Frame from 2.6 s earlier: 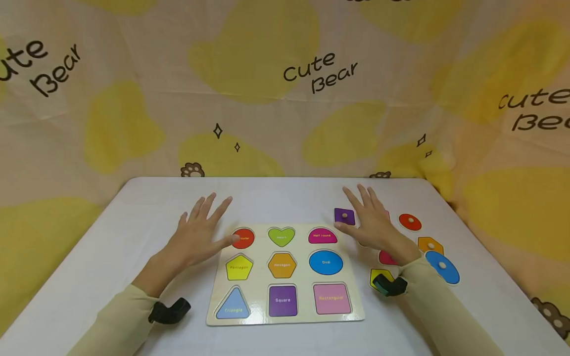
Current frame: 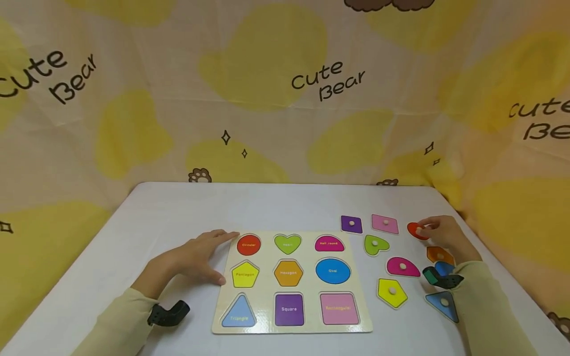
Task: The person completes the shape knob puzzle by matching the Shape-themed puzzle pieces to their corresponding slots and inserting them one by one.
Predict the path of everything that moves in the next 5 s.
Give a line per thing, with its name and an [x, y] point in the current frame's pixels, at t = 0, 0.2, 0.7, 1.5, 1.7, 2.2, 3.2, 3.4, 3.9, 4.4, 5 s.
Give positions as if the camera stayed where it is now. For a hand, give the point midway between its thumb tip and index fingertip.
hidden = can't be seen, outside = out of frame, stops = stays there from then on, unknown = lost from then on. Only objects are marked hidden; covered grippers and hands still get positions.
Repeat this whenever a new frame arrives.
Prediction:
red circle puzzle piece: [419, 230] [418, 230] [418, 231] [409, 224] [404, 224] [393, 222] [374, 226] [368, 226] [356, 225] [345, 224] [326, 224]
right hand: [416, 230] [416, 231] [418, 232] [408, 224] [404, 223] [393, 221] [373, 224] [369, 224] [357, 224] [344, 223] [325, 223]

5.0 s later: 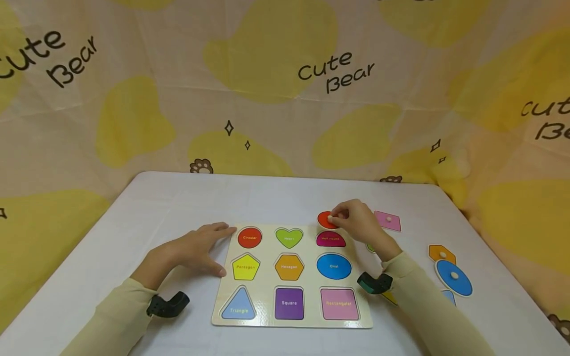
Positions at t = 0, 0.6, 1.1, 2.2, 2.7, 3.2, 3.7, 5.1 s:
red circle puzzle piece: [329, 220] [306, 222] [287, 222] [251, 220] [250, 232] [248, 236] stops
right hand: [327, 219] [303, 222] [285, 221] [248, 219] [247, 231] [244, 236] [245, 236] [270, 225]

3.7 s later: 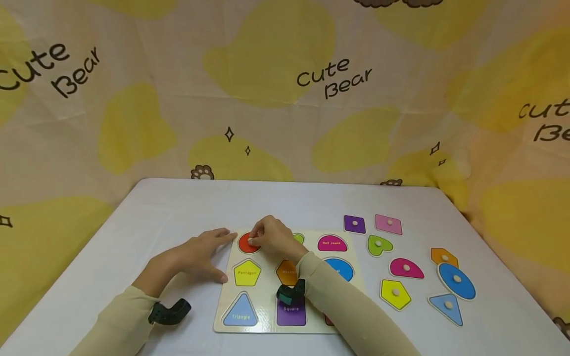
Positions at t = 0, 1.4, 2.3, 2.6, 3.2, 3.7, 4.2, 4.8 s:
right hand: [246, 242] [271, 230] [326, 222] [336, 218] [357, 228] [369, 243] stops

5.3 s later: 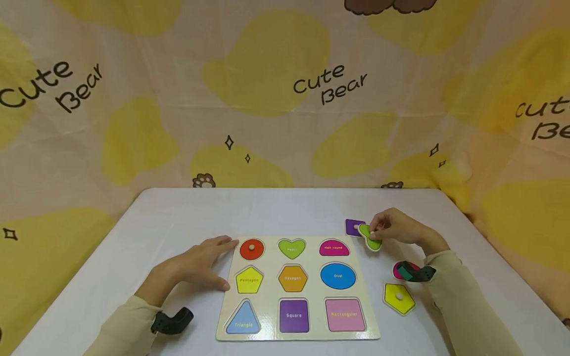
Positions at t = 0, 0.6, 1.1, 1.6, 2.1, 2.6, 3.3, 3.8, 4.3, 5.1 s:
green heart puzzle piece: [371, 236] [365, 232] [358, 232] [351, 236] [344, 234] [340, 232] [334, 232] [319, 229] [303, 225] [293, 234]
right hand: [367, 237] [360, 233] [355, 233] [350, 235] [343, 234] [339, 233] [335, 233] [320, 230] [303, 226] [292, 233]

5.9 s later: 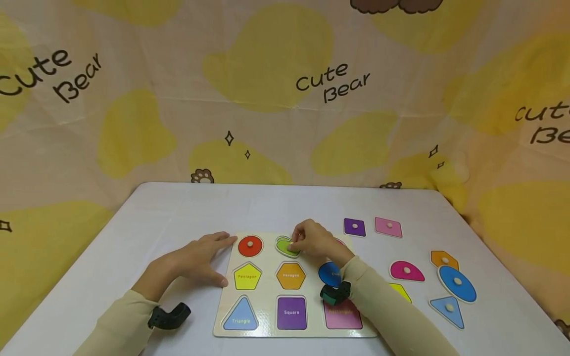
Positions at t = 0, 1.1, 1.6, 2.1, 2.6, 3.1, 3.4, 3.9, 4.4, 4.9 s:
right hand: [287, 247] [289, 246] [288, 245] [290, 235] [324, 235] [362, 240] [375, 244] [387, 258] [391, 258] [399, 269]

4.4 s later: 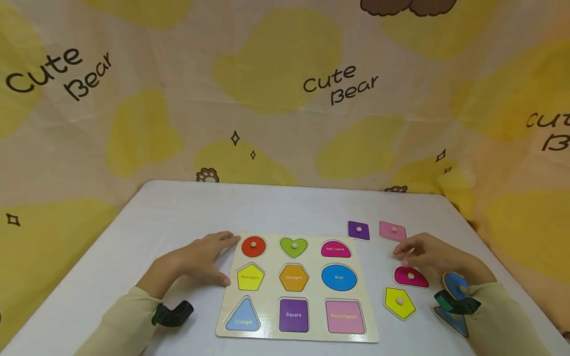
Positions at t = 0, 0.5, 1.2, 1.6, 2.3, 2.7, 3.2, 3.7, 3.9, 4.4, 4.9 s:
magenta semicircle puzzle piece: [411, 277] [412, 277] [411, 277] [411, 277] [412, 276] [412, 276] [411, 276] [411, 276] [411, 276] [409, 274] [403, 263]
right hand: [395, 262] [403, 274] [407, 277] [407, 278] [407, 278] [407, 279] [407, 278] [406, 279] [407, 279] [406, 277] [399, 265]

